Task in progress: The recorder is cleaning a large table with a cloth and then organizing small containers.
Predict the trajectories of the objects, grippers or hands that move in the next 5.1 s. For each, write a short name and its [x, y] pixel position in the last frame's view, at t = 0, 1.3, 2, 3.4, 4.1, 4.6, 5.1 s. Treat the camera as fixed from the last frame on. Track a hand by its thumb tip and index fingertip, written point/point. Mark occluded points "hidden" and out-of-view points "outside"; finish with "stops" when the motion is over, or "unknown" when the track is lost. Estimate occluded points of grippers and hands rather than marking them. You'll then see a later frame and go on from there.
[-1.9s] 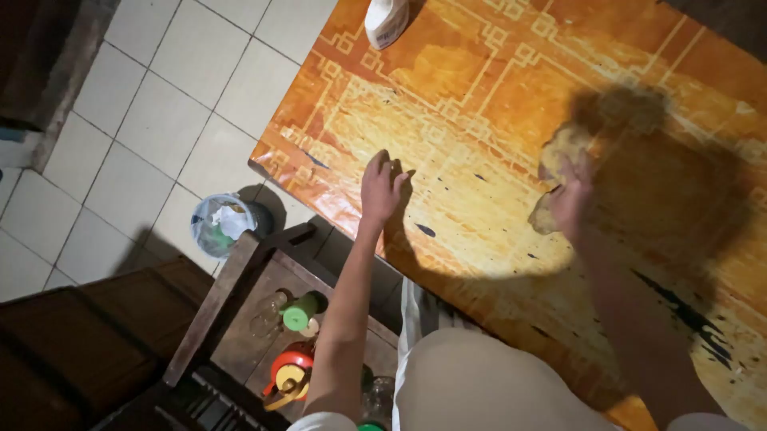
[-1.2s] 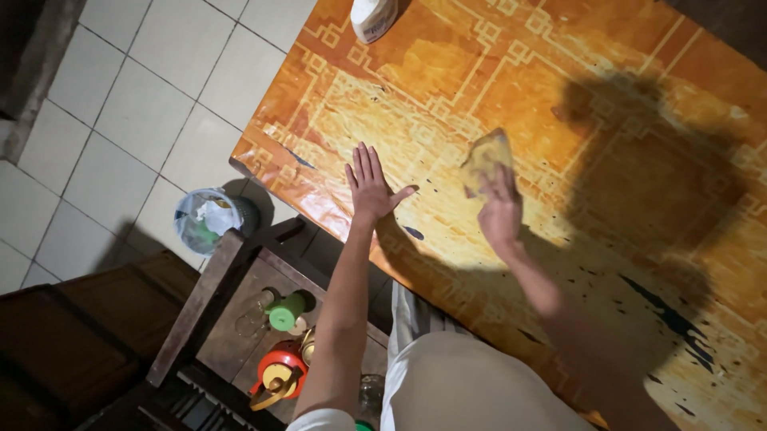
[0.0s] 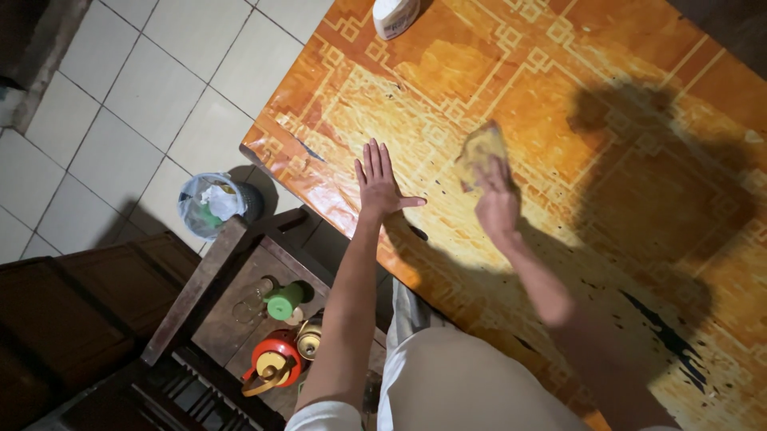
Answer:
yellow cleaning cloth: [482, 158] [465, 146] [575, 130] [440, 160] [580, 112] [620, 101] [510, 32]
left hand: [425, 205]/[377, 144] [422, 203]/[373, 146] [424, 203]/[376, 146] [424, 201]/[377, 142] [409, 181]/[374, 143] [372, 72]/[346, 46] [391, 44]/[357, 20]
right hand: [499, 188]/[479, 163] [485, 177]/[460, 153] [576, 153]/[573, 122] [474, 198]/[430, 169] [575, 149]/[576, 112] [611, 125]/[620, 93] [514, 75]/[496, 42]

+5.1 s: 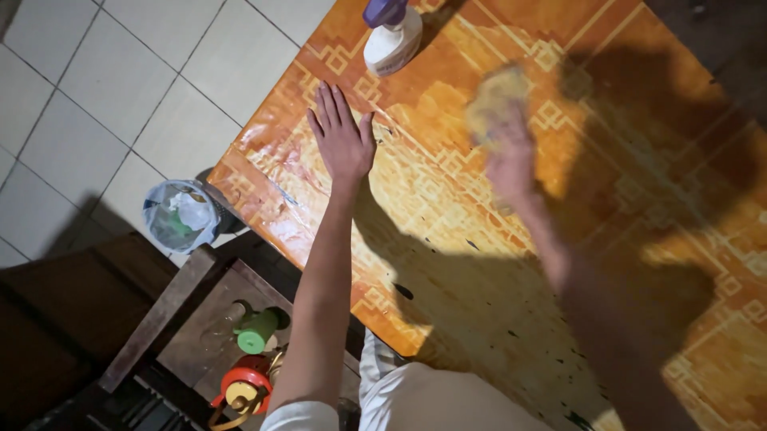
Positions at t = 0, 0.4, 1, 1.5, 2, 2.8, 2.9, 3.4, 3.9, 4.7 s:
yellow cleaning cloth: [497, 103] [425, 134] [598, 100] [459, 89] [454, 99] [575, 75] [546, 76] [432, 153] [601, 136] [435, 106]
left hand: [369, 111]/[331, 86] [360, 109]/[324, 84] [353, 109]/[316, 84] unknown
right hand: [502, 145]/[482, 114] [448, 168]/[423, 146] [583, 127]/[609, 93] [461, 129]/[463, 85] [471, 141]/[448, 112] [557, 111]/[563, 99] [532, 114]/[538, 103] [459, 196]/[429, 169] [575, 171]/[593, 129] [453, 147]/[429, 121]

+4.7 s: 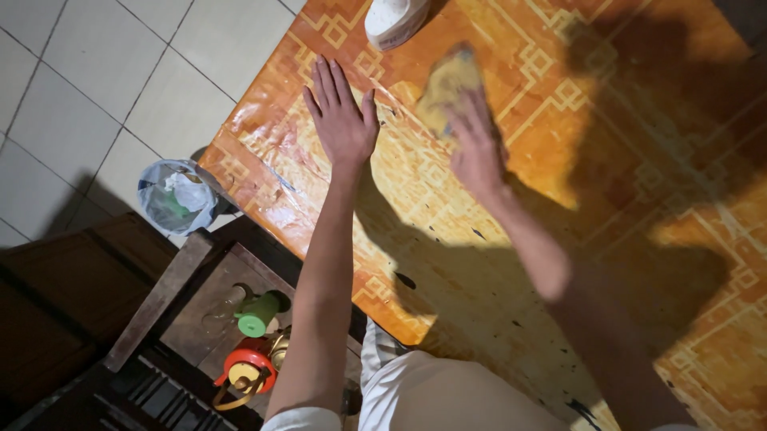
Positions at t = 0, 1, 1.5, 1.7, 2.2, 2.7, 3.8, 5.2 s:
yellow cleaning cloth: [451, 91] [592, 68] [435, 115] [450, 105] [633, 87] [533, 70] [649, 90] [652, 105]
right hand: [466, 136]/[443, 107] [577, 114]/[586, 77] [462, 159]/[431, 135] [491, 146]/[453, 121] [611, 128]/[631, 90] [535, 120]/[529, 77] [627, 130]/[654, 93] [625, 150]/[640, 113]

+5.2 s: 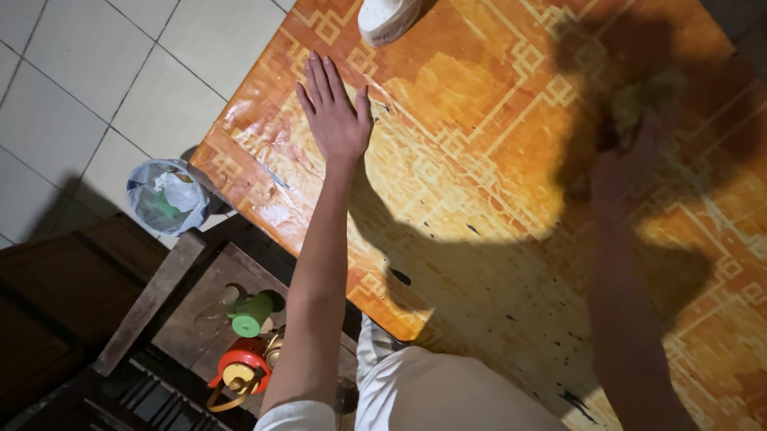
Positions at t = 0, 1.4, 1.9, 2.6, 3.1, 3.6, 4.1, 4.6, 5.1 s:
yellow cleaning cloth: [641, 103] [577, 175] [526, 162] [402, 198] [530, 198] [448, 162] [384, 163] [522, 147] [414, 154]
left hand: [363, 88]/[323, 57] [375, 121]/[337, 87] [365, 170]/[326, 130] [359, 209]/[310, 148] [357, 217]/[307, 145] [356, 212]/[306, 142] stops
right hand: [615, 148]/[629, 111] [569, 223]/[568, 185] [522, 199]/[529, 161] [437, 239]/[404, 209] [515, 233]/[527, 198] [445, 196]/[439, 162] [411, 204]/[386, 175] [516, 179]/[522, 151] [428, 193]/[408, 164]

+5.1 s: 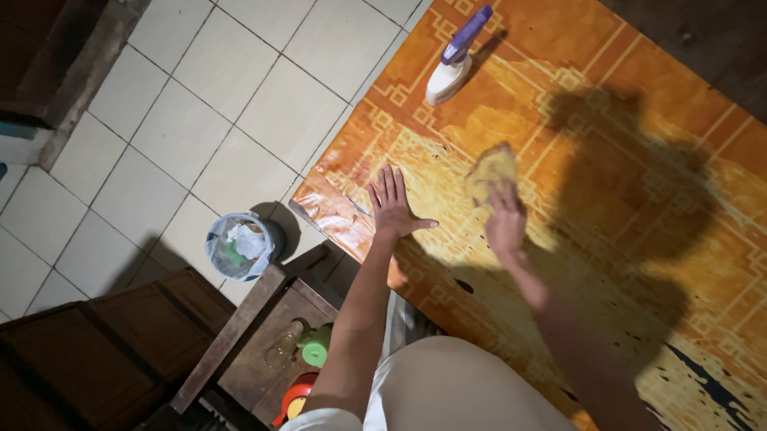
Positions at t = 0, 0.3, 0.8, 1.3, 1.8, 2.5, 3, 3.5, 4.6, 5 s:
yellow cleaning cloth: [493, 175] [450, 199] [574, 190] [570, 185] [469, 203] [643, 260] [537, 245] [497, 281] [520, 293] [558, 288]
left hand: [438, 227]/[394, 170] [436, 228]/[393, 171] [437, 229]/[394, 170] [439, 228]/[396, 169] [438, 230]/[395, 171] [441, 236]/[398, 177] [448, 248]/[409, 200] [461, 275]/[424, 229] [481, 303]/[457, 232] [480, 303]/[456, 232]
right hand: [505, 209]/[488, 183] [479, 232]/[450, 208] [583, 231]/[585, 200] [571, 226]/[574, 197] [495, 242]/[469, 214] [595, 284]/[571, 252] [542, 302]/[515, 272] [534, 321]/[498, 288] [542, 334]/[520, 306] [579, 333]/[557, 308]

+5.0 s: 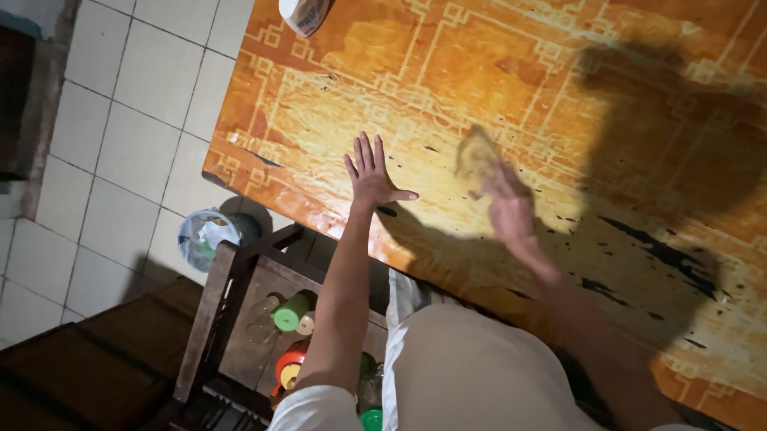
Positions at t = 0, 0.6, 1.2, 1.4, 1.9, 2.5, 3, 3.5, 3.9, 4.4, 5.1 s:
yellow cleaning cloth: [478, 158] [559, 133] [434, 183] [451, 170] [659, 118] [486, 87] [484, 98] [711, 83] outside outside [417, 60]
left hand: [416, 199]/[373, 135] [416, 197]/[371, 135] [413, 197]/[368, 135] [414, 196]/[369, 133] [417, 198]/[370, 135] [417, 198]/[372, 132] [418, 195]/[373, 131] [419, 194]/[375, 129] [426, 180]/[380, 114] [428, 152]/[386, 107] [390, 78]/[362, 51]
right hand: [510, 196]/[482, 177] [565, 172]/[558, 140] [458, 214]/[433, 196] [486, 202]/[452, 181] [537, 142]/[546, 115] [501, 124]/[479, 105] [518, 137]/[488, 115] [612, 65]/[617, 34] [656, 1]/outside outside [451, 96]/[418, 75]

